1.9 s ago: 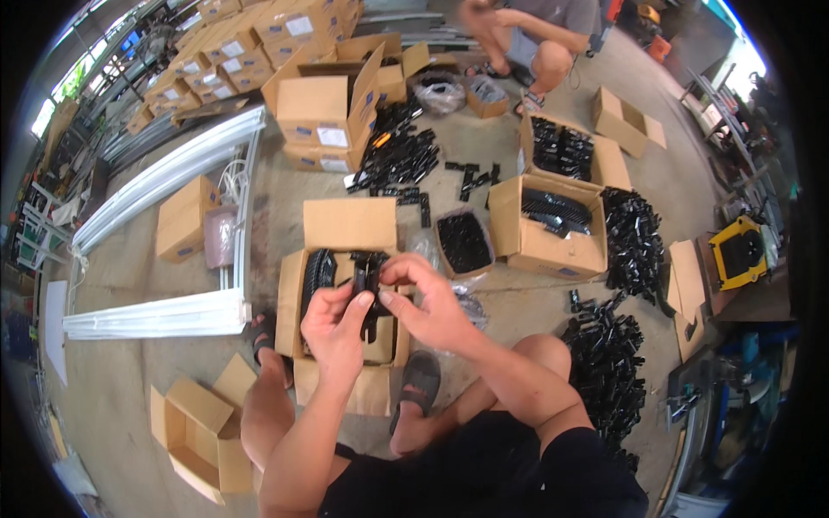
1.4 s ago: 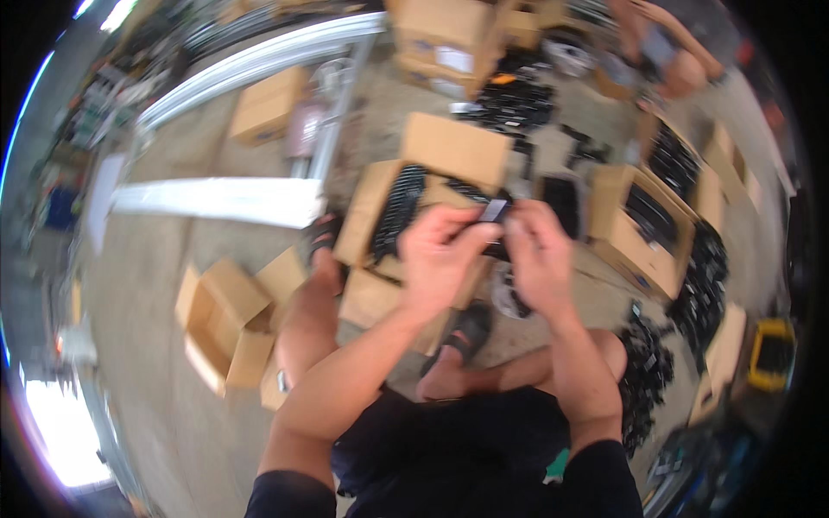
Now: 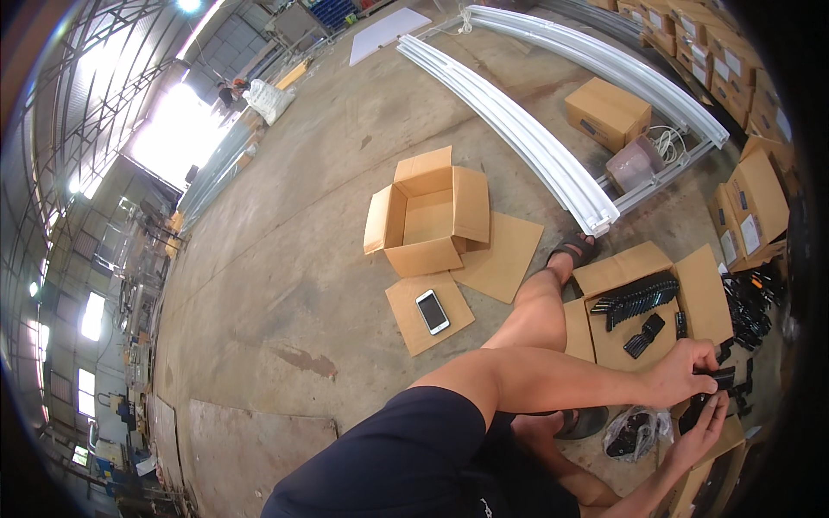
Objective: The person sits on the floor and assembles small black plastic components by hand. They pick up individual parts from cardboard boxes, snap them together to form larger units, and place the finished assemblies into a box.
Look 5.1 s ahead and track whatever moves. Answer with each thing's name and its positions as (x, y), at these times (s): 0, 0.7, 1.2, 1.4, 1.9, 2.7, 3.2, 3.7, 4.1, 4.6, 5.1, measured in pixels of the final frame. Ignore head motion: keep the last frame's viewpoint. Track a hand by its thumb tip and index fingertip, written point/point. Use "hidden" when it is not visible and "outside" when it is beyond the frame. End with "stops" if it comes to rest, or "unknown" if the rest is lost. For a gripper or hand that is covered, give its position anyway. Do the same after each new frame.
black T-shaped pipe joint assembly: (709, 390) (717, 378) (696, 369) (699, 366) (701, 376) (699, 377) (697, 375) (693, 357) (722, 470) outside outside
left hand: (708, 388)/(710, 373) (707, 380)/(708, 370) (699, 355)/(702, 343) (703, 352)/(707, 341) (697, 371)/(702, 360) (696, 377)/(702, 367) (696, 375)/(700, 363) (699, 341)/(701, 331) (713, 343)/(717, 337) (694, 388)/(696, 385) (661, 450)/(682, 438)
right hand: (714, 400)/(717, 392) (702, 393)/(707, 382) (688, 392)/(703, 375) (691, 388)/(706, 373) (700, 387)/(702, 385) (693, 390)/(694, 390) (693, 388)/(695, 389) (685, 377)/(698, 362) (716, 479)/(727, 476) outside outside

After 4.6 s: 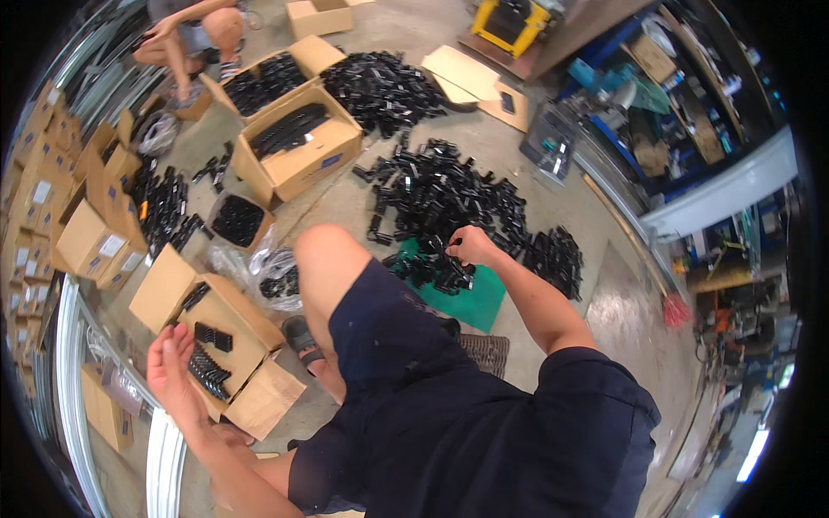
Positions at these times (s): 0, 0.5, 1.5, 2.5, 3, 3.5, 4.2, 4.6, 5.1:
black T-shaped pipe joint assembly: (457, 247) (552, 252) hidden hidden hidden hidden hidden hidden hidden
black pipe joint half: hidden hidden hidden (227, 376) (221, 377) (198, 358) (178, 329) (187, 328) (178, 338)
black pipe joint half: hidden hidden hidden (228, 371) (220, 370) (201, 348) (186, 319) (193, 312) (197, 304)
left hand: (166, 341)/(171, 328) (180, 393)/(167, 372) (173, 386)/(155, 375) (179, 389)/(166, 381) (195, 387)/(180, 376) (174, 350)/(193, 349) (193, 340)/(187, 332) (192, 336)/(187, 328) (189, 331)/(186, 322)
right hand: (450, 251)/(452, 249) (549, 254)/(556, 256) (205, 300)/(207, 291) (236, 372)/(229, 369) (234, 358)/(227, 348) (203, 342)/(193, 339) (182, 306)/(179, 315) (190, 310)/(181, 313) (190, 296)/(192, 304)

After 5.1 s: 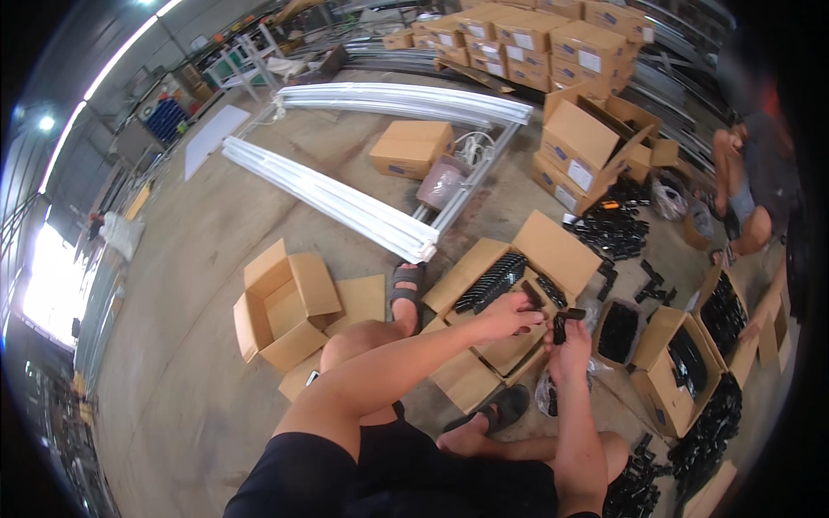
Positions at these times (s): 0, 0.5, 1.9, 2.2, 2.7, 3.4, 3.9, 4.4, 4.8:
black pipe joint half: (530, 298) (542, 295) (550, 288) (550, 285) (557, 314) (548, 274) (502, 274) (520, 264) (542, 246)
black pipe joint half: (563, 322) (557, 313) (581, 308) (577, 306) (572, 308) (560, 269) (511, 267) (532, 261) (552, 242)
left hand: (540, 316)/(545, 307) (547, 307)/(550, 303) (558, 315)/(567, 294) (557, 313)/(565, 296) (560, 327)/(569, 290) (549, 285)/(550, 266) (500, 281)/(500, 263) (520, 273)/(521, 249) (546, 254)/(531, 234)
right hand: (572, 316)/(563, 316) (545, 328)/(556, 303) (585, 317)/(592, 301) (583, 316)/(586, 301) (568, 327)/(573, 308) (594, 342)/(596, 347) (607, 329)/(611, 331) (619, 319)/(620, 319) (582, 291)/(576, 283)

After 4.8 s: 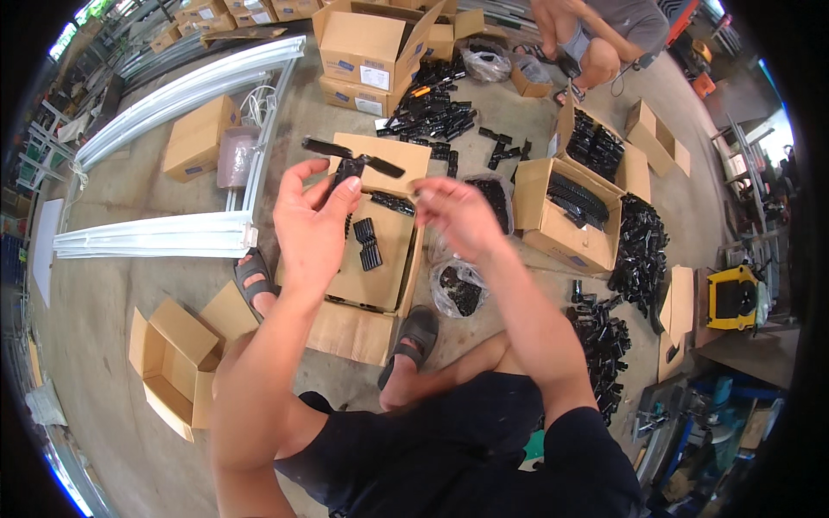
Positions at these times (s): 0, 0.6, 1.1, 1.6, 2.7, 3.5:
black pipe joint half: (346, 172) (378, 200) (414, 217) (420, 223) hidden (385, 193)
black pipe joint half: (355, 162) (390, 192) (423, 210) (432, 214) hidden (395, 185)
small black bolt: (414, 196) (405, 244) (431, 224) hidden hidden hidden
left hand: (353, 180)/(328, 166) (385, 213)/(354, 167) (406, 233)/(406, 178) (412, 242)/(417, 179) (407, 248)/(428, 188) (393, 202)/(384, 184)
right hand: (423, 194)/(413, 188) (407, 256)/(401, 243) (449, 230)/(448, 219) (435, 231)/(434, 220) (438, 240)/(431, 218) (477, 194)/(475, 187)

